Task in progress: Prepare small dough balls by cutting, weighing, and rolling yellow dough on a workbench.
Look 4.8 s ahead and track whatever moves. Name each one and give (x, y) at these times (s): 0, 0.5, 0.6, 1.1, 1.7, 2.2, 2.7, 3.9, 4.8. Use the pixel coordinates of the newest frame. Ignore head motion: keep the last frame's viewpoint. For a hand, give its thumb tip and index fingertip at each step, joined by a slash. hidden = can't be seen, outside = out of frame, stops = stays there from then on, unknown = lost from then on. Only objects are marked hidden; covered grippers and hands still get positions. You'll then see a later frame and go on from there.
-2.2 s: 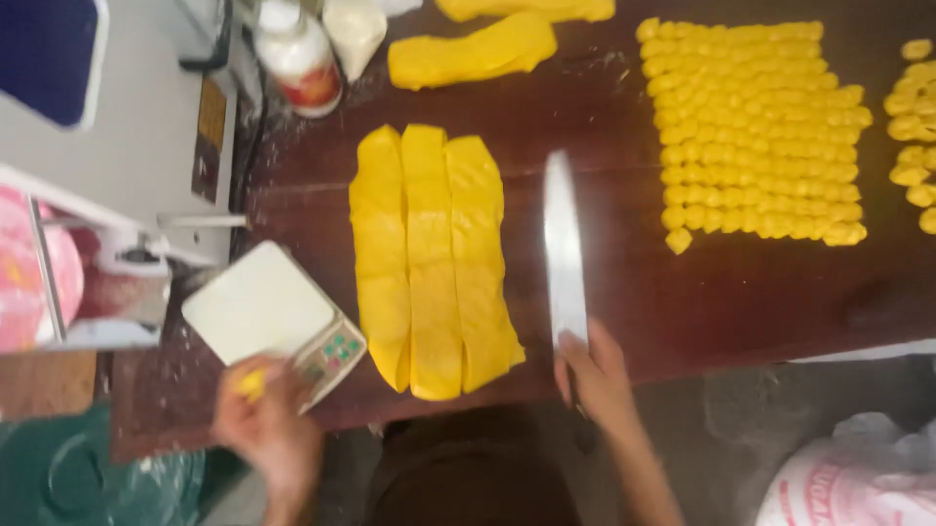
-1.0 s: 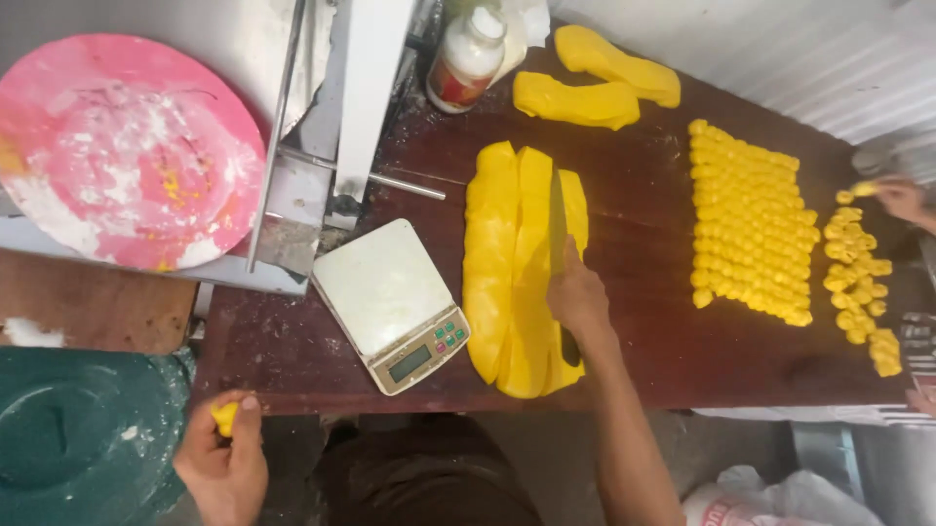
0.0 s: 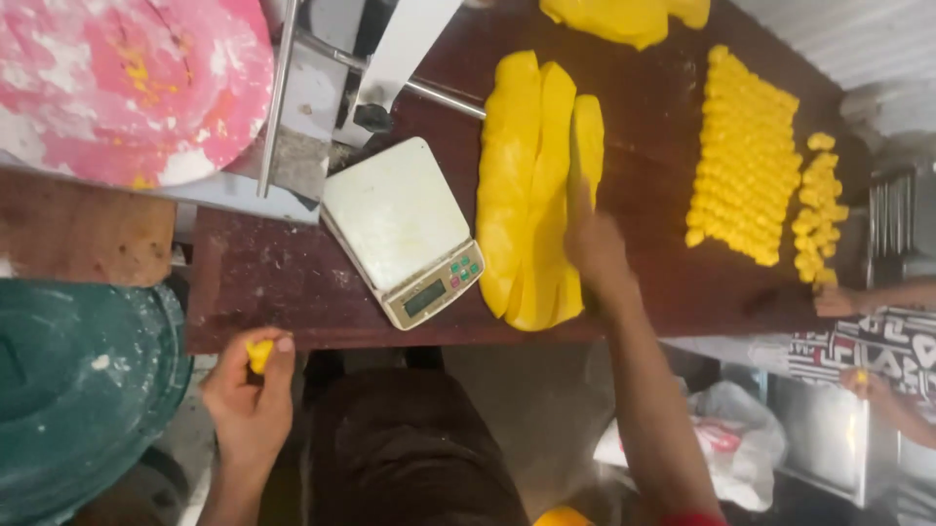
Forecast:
kitchen knife with black handle: (579, 205) (563, 337) (561, 374) (512, 448) (319, 255) (247, 238) stops
small yellow dough scrap: (259, 354) (255, 414) (267, 427) outside (161, 463) (236, 404) (513, 406) (518, 340) (554, 325)
long yellow dough strip: (584, 197) (584, 197) (584, 197) (584, 197) (584, 197) (584, 197) (584, 197) (584, 197) (633, 304)
left hand: (279, 346)/(274, 340) (279, 399)/(277, 395) (291, 418)/(289, 415) outside (187, 445)/(185, 453) (248, 411)/(252, 382) (527, 412)/(524, 411) (530, 334)/(519, 328) (573, 323)/(560, 311)
right hand: (576, 239)/(584, 202) (556, 359)/(576, 309) (553, 399)/(571, 351) (521, 518)/(529, 465) (338, 374)/(327, 326) (458, 421)/(466, 390) (592, 504)/(593, 490) (623, 130)/(619, 109) (646, 322)/(641, 302)

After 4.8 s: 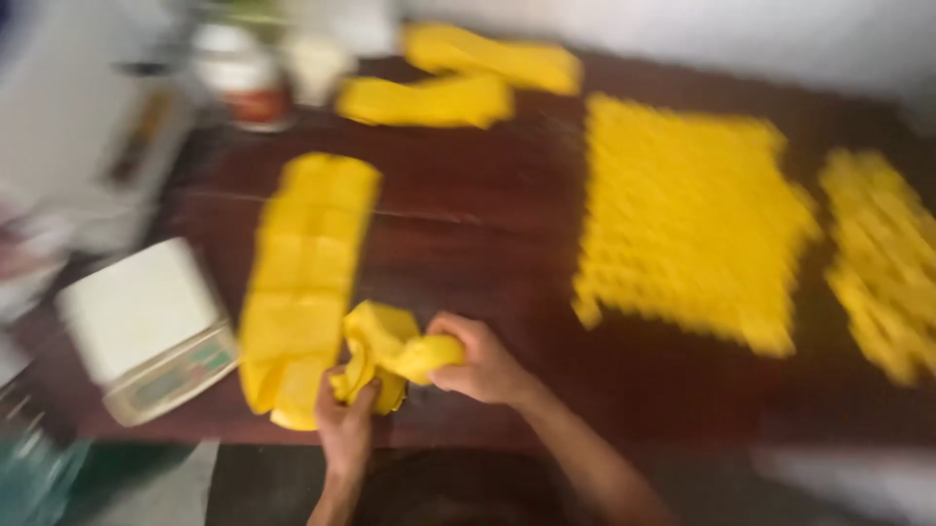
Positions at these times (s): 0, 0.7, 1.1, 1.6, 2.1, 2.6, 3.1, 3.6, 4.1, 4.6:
long yellow dough strip: (392, 345) (556, 401) (632, 413) (481, 374) (507, 364) (588, 389) (558, 359) (636, 386) (581, 407) (601, 379)
left hand: (373, 379)/(359, 366) (400, 401)/(417, 381) (467, 398)/(467, 355) (415, 394)/(406, 353) (449, 415)/(440, 342) (498, 411)/(505, 353) (561, 411)/(570, 350) (634, 440)/(644, 377) (597, 444)/(605, 383) (582, 428)/(583, 370)
right hand: (430, 369)/(428, 341) (704, 442)/(706, 413) (657, 446)/(668, 429) (462, 381)/(467, 366) (451, 389)/(457, 353) (507, 411)/(523, 370) (564, 417)/(583, 382) (658, 390)/(677, 375) (702, 409)/(727, 387) (624, 424)/(664, 396)

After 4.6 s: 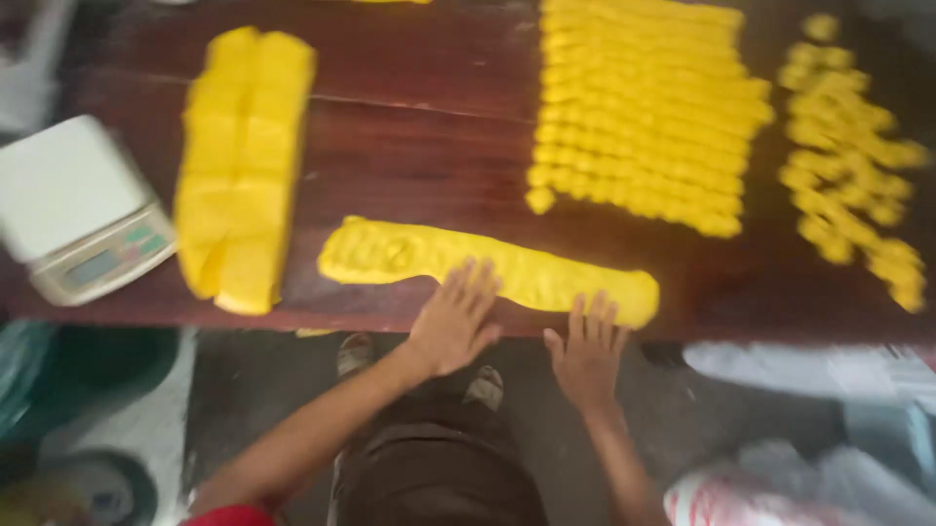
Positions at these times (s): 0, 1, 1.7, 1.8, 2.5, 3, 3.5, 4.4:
long yellow dough strip: (490, 270) (458, 289) (479, 262) (467, 259) (481, 284) (469, 293) (485, 269) (467, 282)
left hand: (502, 339)/(497, 282) (377, 271)/(368, 209) (391, 278)/(381, 230) (383, 274)/(370, 217) (480, 289)/(482, 247) (489, 296)/(483, 255) (491, 274)/(487, 223) (571, 289)/(578, 256)
right hand: (546, 332)/(580, 297) (392, 248)/(403, 210) (380, 246)/(399, 234) (371, 232)/(392, 220) (511, 288)/(518, 265) (497, 266)/(508, 269) (521, 244)/(529, 244) (597, 263)/(606, 246)

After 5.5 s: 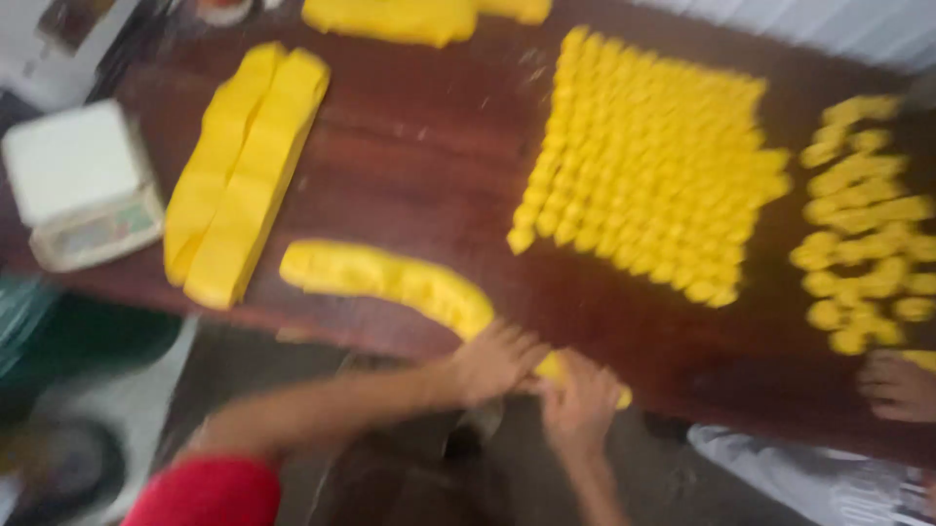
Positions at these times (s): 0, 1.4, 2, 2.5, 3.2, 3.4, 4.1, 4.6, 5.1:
long yellow dough strip: (456, 302) (444, 334) (402, 307) (399, 318) (404, 282) (451, 272) (401, 282) (394, 264) (350, 283)
left hand: (542, 377)/(548, 334) (522, 374)/(534, 327) (456, 355)/(489, 312) (330, 320)/(336, 290) (434, 330)/(440, 282) (462, 264)/(460, 216) (486, 306)/(487, 263) (434, 294)/(435, 272) (413, 337)/(423, 294)
right hand: (557, 366)/(573, 345) (543, 349)/(568, 317) (539, 366)/(563, 323) (542, 336)/(558, 313) (455, 342)/(480, 309) (508, 269)/(562, 233) (580, 328)/(627, 307) (602, 362)/(633, 336) (519, 357)/(549, 324)

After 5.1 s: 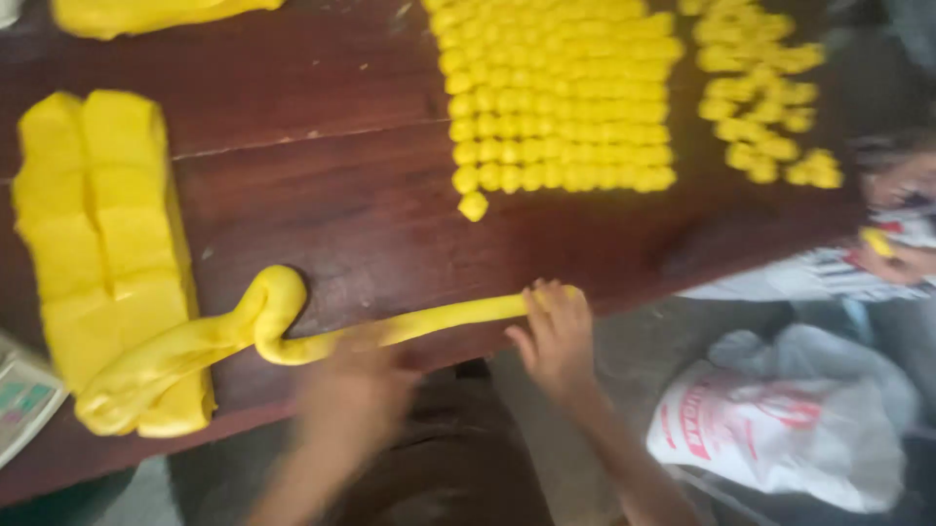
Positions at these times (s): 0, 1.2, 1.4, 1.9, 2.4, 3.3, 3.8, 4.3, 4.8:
long yellow dough strip: (307, 348) (402, 329) (392, 326) (248, 338) (280, 318) (301, 354) (372, 310) (367, 298) (272, 335)
small yellow dough ball: hidden hidden hidden hidden (510, 232) (491, 190) stops
left hand: (412, 373)/(399, 323) (511, 337)/(495, 293) (568, 303)/(568, 258) (468, 367)/(470, 347) (420, 287)/(424, 257) (481, 386)/(475, 329) (506, 325)/(495, 278) (510, 332)/(497, 282) (507, 327)/(504, 305)
right hand: (514, 325)/(531, 283) (587, 300)/(605, 270) (588, 290)/(595, 269) (453, 344)/(470, 325) (498, 241)/(508, 219) (505, 346)/(523, 300) (527, 318)/(559, 254) (551, 321)/(576, 271) (503, 317)/(519, 291)

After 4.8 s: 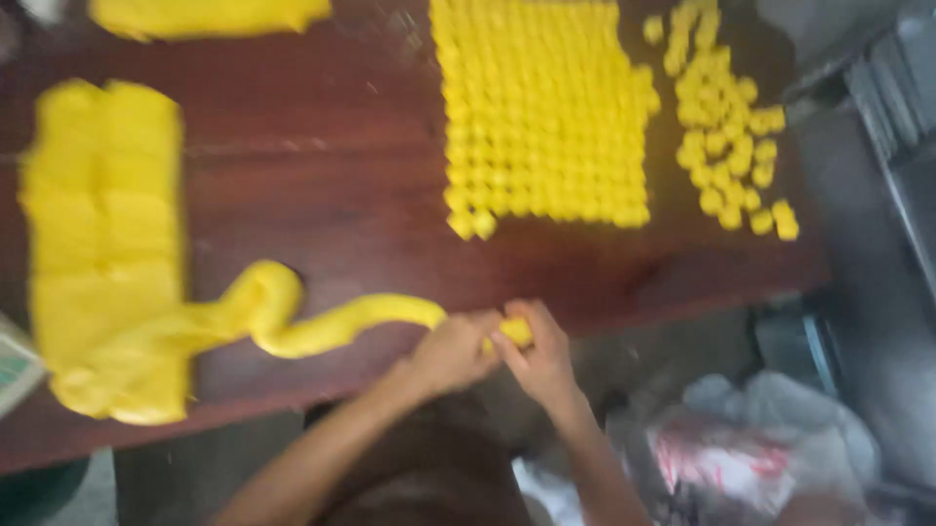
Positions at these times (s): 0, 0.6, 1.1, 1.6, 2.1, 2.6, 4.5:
long yellow dough strip: (285, 333) (283, 322) (333, 286) (285, 298) (332, 272) (353, 270) (283, 267)
small yellow dough ball: hidden (524, 322) (511, 217) stops
small yellow dough ball: hidden hidden hidden (470, 294) (536, 307) (547, 215) (522, 219)
left hand: (503, 346)/(502, 325) (505, 394)/(517, 384) (461, 300)/(461, 294) (453, 327)/(464, 269) (504, 335)/(510, 330) (438, 313)/(438, 316) (370, 300)/(378, 297)
right hand: (500, 335)/(517, 312) (506, 319)/(525, 317) (515, 226)/(525, 203) (460, 307)/(469, 278) (513, 293)/(527, 292) (539, 231)/(553, 210) (504, 409)/(531, 330)

